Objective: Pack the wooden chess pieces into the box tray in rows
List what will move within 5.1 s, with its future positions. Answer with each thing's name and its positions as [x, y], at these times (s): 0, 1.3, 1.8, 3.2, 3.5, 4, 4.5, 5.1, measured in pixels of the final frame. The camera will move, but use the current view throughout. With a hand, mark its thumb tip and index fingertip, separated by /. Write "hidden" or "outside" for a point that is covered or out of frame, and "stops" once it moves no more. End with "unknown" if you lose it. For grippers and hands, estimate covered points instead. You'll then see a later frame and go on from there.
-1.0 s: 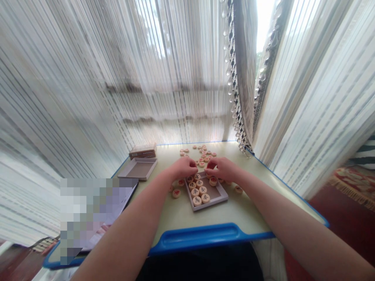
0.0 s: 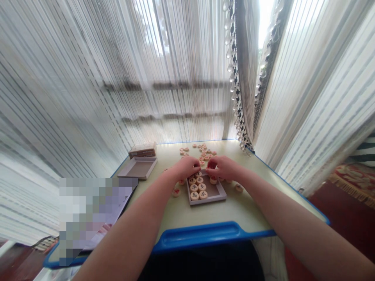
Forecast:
shallow box tray: [206, 188] [203, 181] stops
left hand: [200, 168]/[199, 171] [198, 164]/[197, 166] [198, 164]/[197, 166] [197, 164]/[197, 166] [198, 164]/[197, 166] [189, 155]/[190, 159] [191, 157]/[192, 162] [192, 158]/[192, 163]
right hand: [207, 170]/[209, 170] [209, 185]/[207, 181] [210, 183]/[207, 180] [214, 167]/[209, 166] [217, 160]/[216, 151] [215, 159]/[217, 155] [214, 158]/[216, 155] [215, 162]/[215, 154]

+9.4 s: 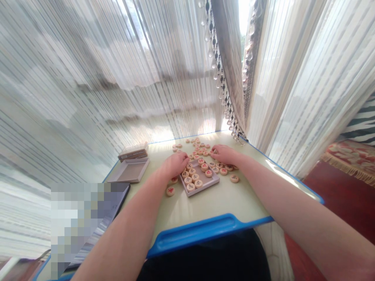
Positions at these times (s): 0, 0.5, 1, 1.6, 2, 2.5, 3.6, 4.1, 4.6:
right hand: [211, 154]/[212, 152] [211, 155]/[212, 152] [212, 155]/[212, 152] [211, 155]/[212, 152] [211, 155]/[212, 152] [211, 155]/[212, 152] [212, 155]/[212, 152] [208, 155]/[207, 151] [206, 163]/[206, 159]

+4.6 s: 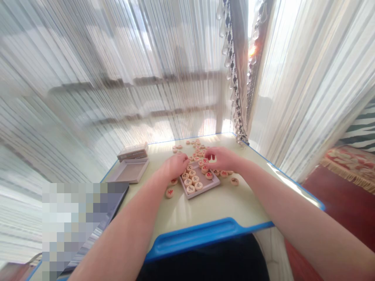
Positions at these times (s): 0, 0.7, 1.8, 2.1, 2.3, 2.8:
left hand: [189, 160]/[188, 161] [188, 160]/[188, 161] [189, 160]/[188, 161] [189, 160]/[188, 161] [188, 158]/[188, 161] [183, 153]/[182, 160]
right hand: [207, 165]/[207, 161] [209, 169]/[213, 165] [209, 171]/[213, 169] [209, 155]/[210, 154] [209, 156]/[207, 150] [208, 158]/[205, 156]

